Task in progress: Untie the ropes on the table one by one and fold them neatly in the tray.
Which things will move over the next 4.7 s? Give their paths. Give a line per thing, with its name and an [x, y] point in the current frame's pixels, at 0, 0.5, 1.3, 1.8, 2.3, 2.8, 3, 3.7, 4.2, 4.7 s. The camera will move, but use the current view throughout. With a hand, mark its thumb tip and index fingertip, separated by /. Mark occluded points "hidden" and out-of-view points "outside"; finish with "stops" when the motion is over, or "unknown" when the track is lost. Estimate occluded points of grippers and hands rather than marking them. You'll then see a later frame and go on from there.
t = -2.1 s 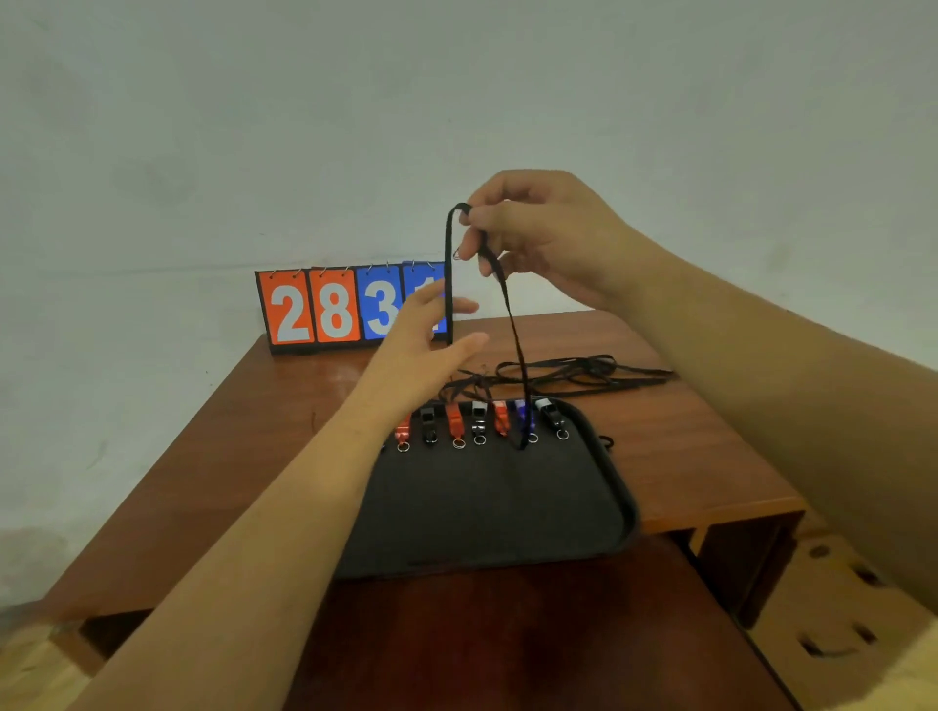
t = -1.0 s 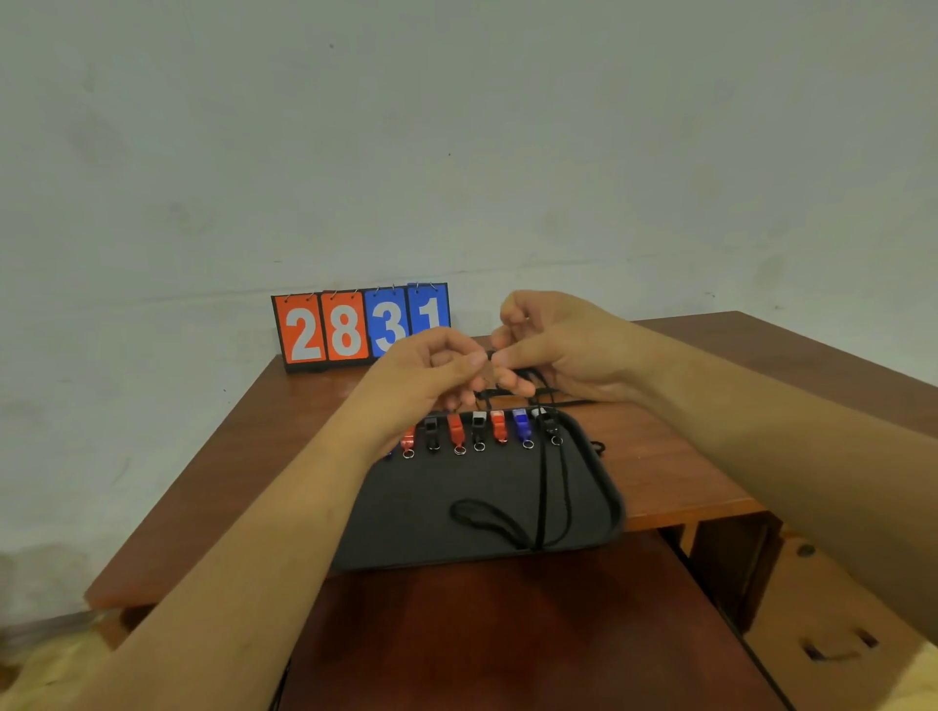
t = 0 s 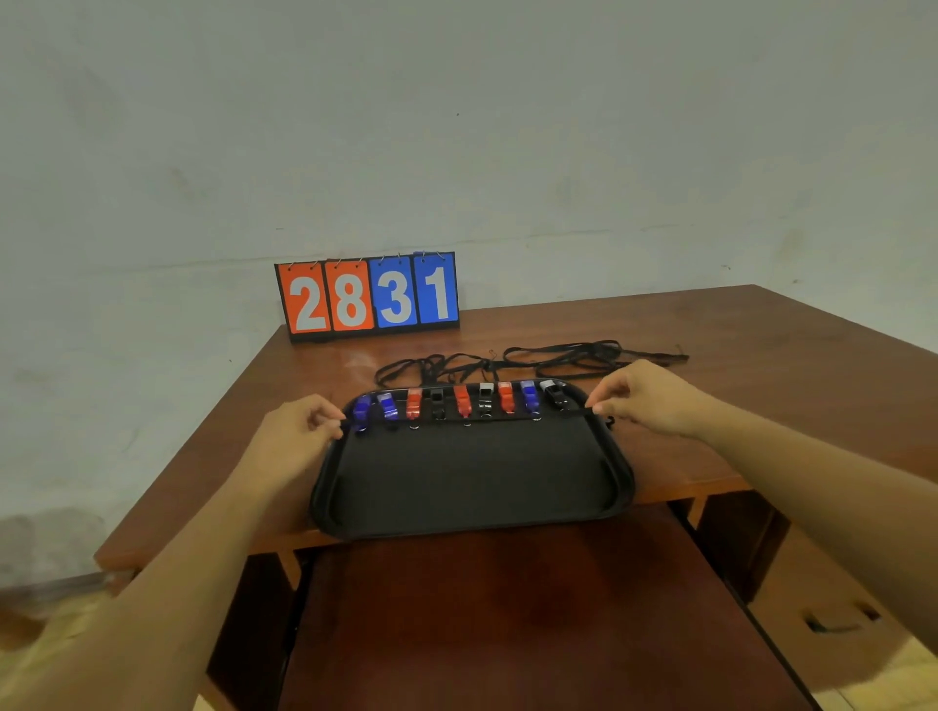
black cord lanyard: [542, 359] [542, 359] [542, 359] [542, 359] [542, 359] [542, 359] [542, 359] [543, 303] [517, 267] [544, 303]
left hand: [334, 421]/[344, 422] [325, 434]/[332, 437] [338, 428]/[336, 421] [338, 428]/[337, 422] [335, 424]/[328, 414] [389, 365]/[392, 366] [389, 378]/[391, 375] [446, 298]/[443, 300] [477, 260]/[485, 266] [430, 307]/[442, 297]
right hand: [593, 407]/[583, 410] [599, 414]/[587, 418] [549, 386]/[567, 393] [542, 386]/[563, 396] [552, 371]/[561, 384] [555, 362]/[557, 356] [559, 373]/[557, 367] [536, 282]/[532, 283] [544, 274]/[540, 280] [601, 269]/[596, 286]

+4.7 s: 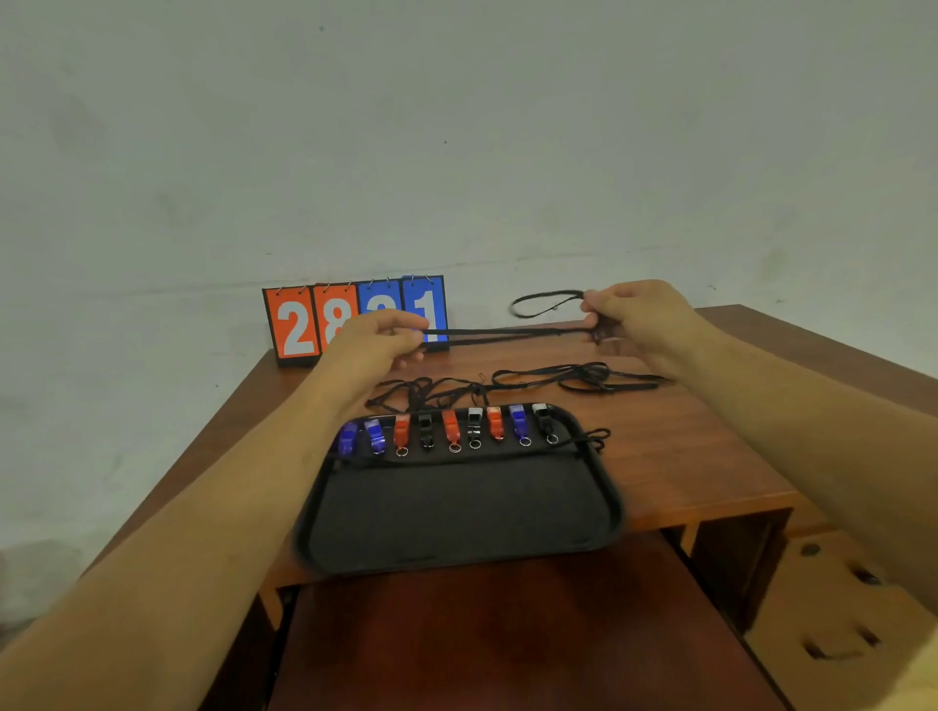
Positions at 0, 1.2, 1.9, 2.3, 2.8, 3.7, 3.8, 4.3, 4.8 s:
black cord lanyard: [528, 331] [537, 467] [557, 519] [535, 461] [539, 476] [465, 436] [465, 449] [471, 482] [464, 475]
left hand: [415, 335]/[428, 324] [465, 307]/[486, 307] [462, 341]/[481, 374] [493, 361]/[501, 380] [440, 374]/[446, 368] [326, 433]/[329, 438] [326, 446]/[327, 451] [332, 481]/[337, 485] [322, 469]/[328, 463]
right hand: [585, 295]/[581, 312] [491, 285]/[496, 298] [514, 346]/[512, 354] [517, 338]/[516, 339] [498, 421]/[482, 416] [562, 414]/[552, 426] [574, 420]/[561, 426] [603, 447]/[599, 453] [603, 429]/[593, 425]

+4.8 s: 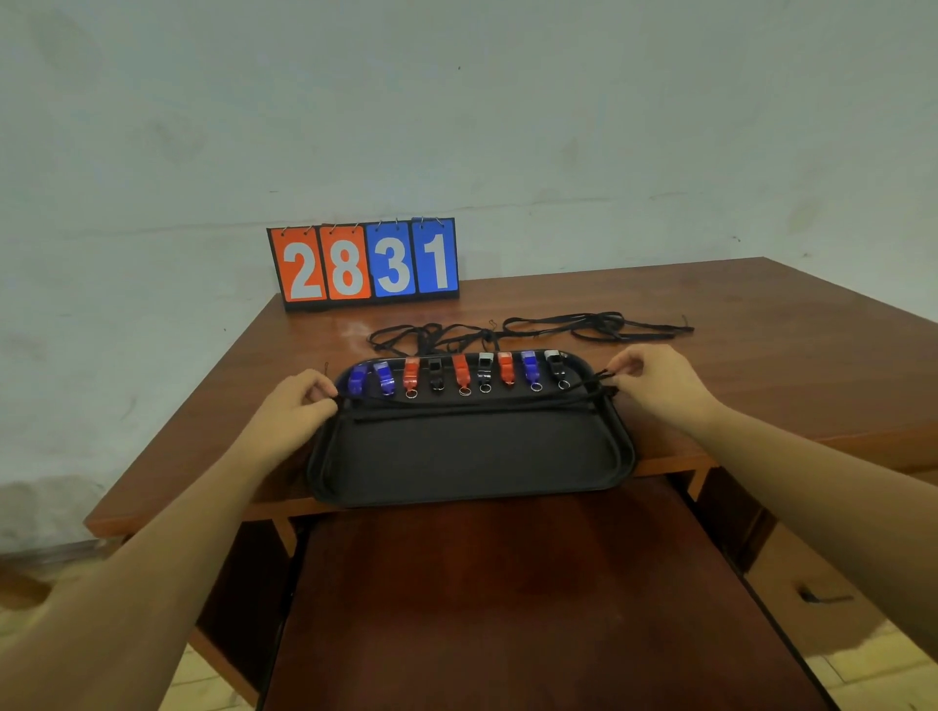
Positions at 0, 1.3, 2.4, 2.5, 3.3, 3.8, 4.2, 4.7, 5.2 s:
black cord lanyard: [525, 334] [508, 285] [550, 292] [580, 321] [506, 394] [477, 418] [476, 418] [476, 417] [487, 418]
black cord lanyard: [561, 320] [561, 320] [561, 320] [561, 320] [561, 320] [561, 320] [561, 320] [561, 320] [536, 321]
left hand: [332, 408]/[338, 402] [324, 379]/[330, 379] [514, 376]/[519, 409] [521, 367]/[531, 386] [422, 387]/[437, 394] [354, 399]/[351, 410] [344, 420]/[350, 416] [353, 420]/[352, 415] [343, 401]/[343, 393]
right hand: [618, 375]/[608, 371] [533, 271]/[538, 271] [581, 275]/[567, 280] [582, 247]/[562, 254] [566, 385]/[566, 391] [593, 417]/[592, 422] [603, 408]/[598, 411] [600, 401]/[598, 402] [545, 328]/[552, 328]

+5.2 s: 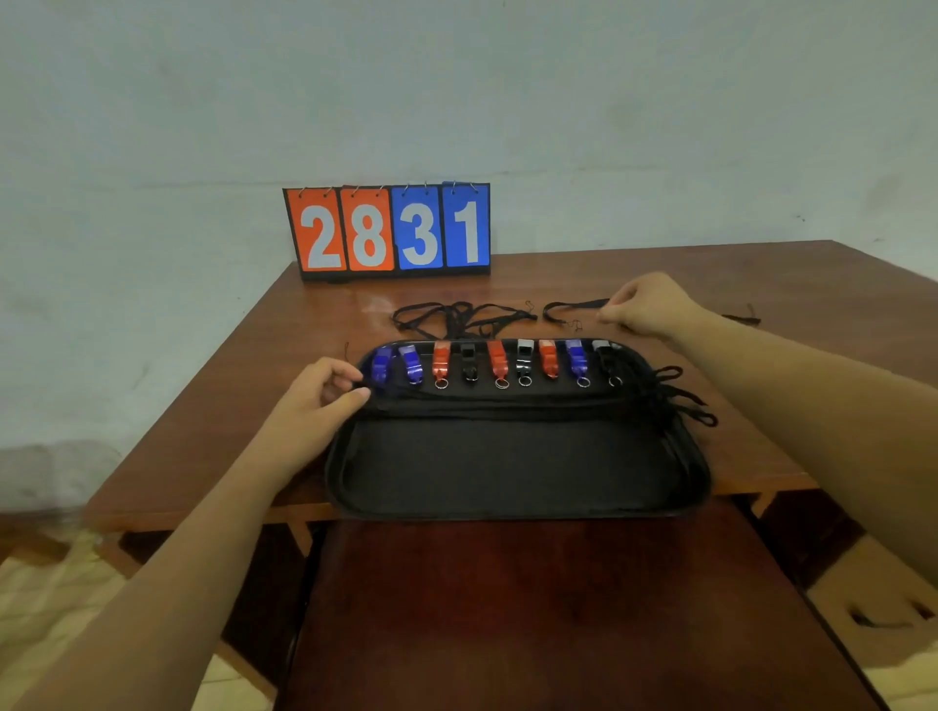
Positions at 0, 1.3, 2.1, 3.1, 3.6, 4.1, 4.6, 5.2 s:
black cord lanyard: [586, 306] [633, 306] [735, 260] [563, 473] [555, 471] [562, 464] [561, 482] [561, 482]
black cord lanyard: [725, 318] [725, 318] [725, 318] [725, 318] [725, 318] [725, 318] [660, 315] [657, 301]
left hand: [365, 391]/[366, 381] [588, 255]/[603, 280] [482, 273]/[505, 302] [366, 409]/[373, 411] [358, 419]/[360, 413] [366, 412]/[364, 402] [368, 412]/[362, 395] [341, 384]/[336, 373]
right hand: [596, 314]/[602, 315] [626, 310]/[624, 317] [712, 251]/[691, 265] [672, 424]/[684, 434] [676, 419]/[669, 420] [681, 390]/[673, 394] [654, 334]/[671, 313] [641, 258]/[633, 274]

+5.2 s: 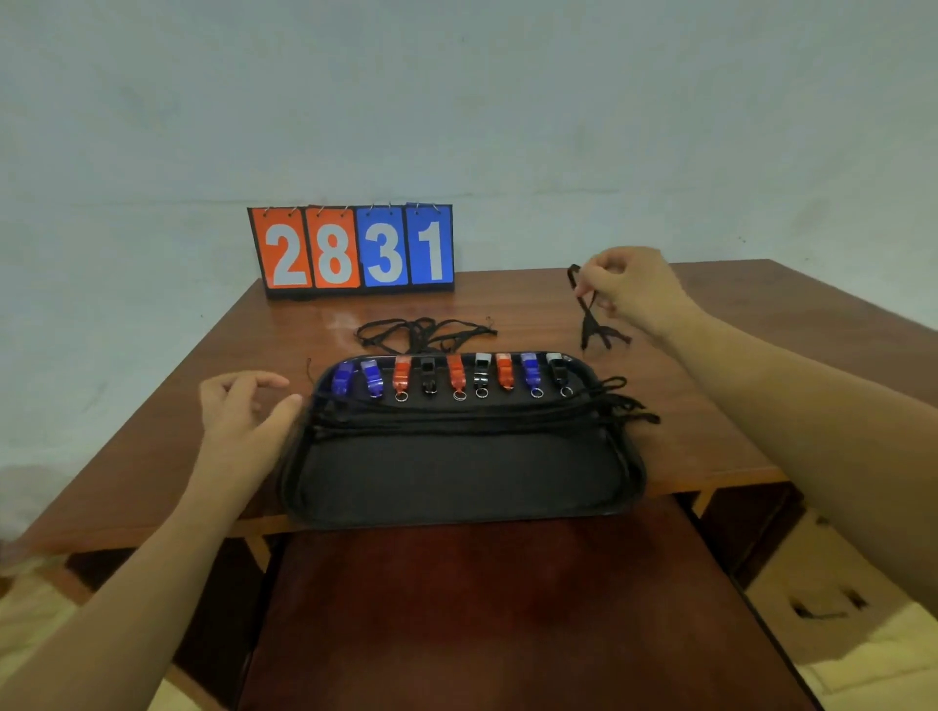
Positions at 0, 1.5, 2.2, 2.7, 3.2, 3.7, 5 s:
black cord lanyard: [592, 315] [468, 426] [460, 414] [531, 469] [481, 413] [475, 439] [485, 448]
left hand: [300, 398]/[295, 387] [507, 385]/[529, 385] [468, 345]/[503, 347] [451, 352]/[467, 341] [347, 408]/[357, 422] [333, 441]/[338, 443] [302, 387]/[308, 394]
right hand: [585, 276]/[578, 291] [544, 307]/[540, 308] [554, 376]/[553, 360] [495, 450]/[503, 455] [595, 412]/[595, 422] [616, 432]/[605, 430] [475, 330]/[479, 322]

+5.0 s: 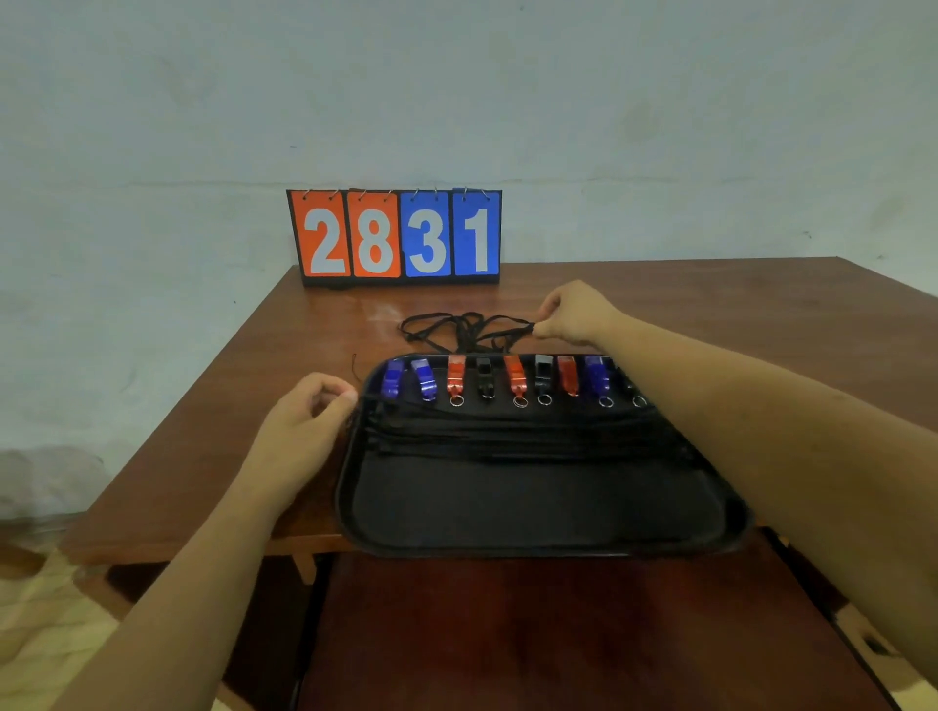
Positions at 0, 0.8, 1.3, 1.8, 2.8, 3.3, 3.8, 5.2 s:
tangled black cord lanyards: [487, 330] [498, 286] [541, 245] [573, 259] [687, 190] [841, 217] outside outside
left hand: [353, 390]/[359, 397] [354, 398]/[357, 410] [353, 401]/[360, 412] [354, 398]/[359, 404] [579, 230]/[574, 241] [612, 184]/[612, 204] [800, 240]/[807, 251] [799, 266]/[839, 266]
right hand: [532, 330]/[535, 321] [537, 258]/[536, 262] [562, 180]/[563, 178] [603, 227]/[612, 240] [674, 122]/[659, 136] [844, 212]/[836, 220] [833, 314]/[796, 278] [873, 299]/[852, 317]

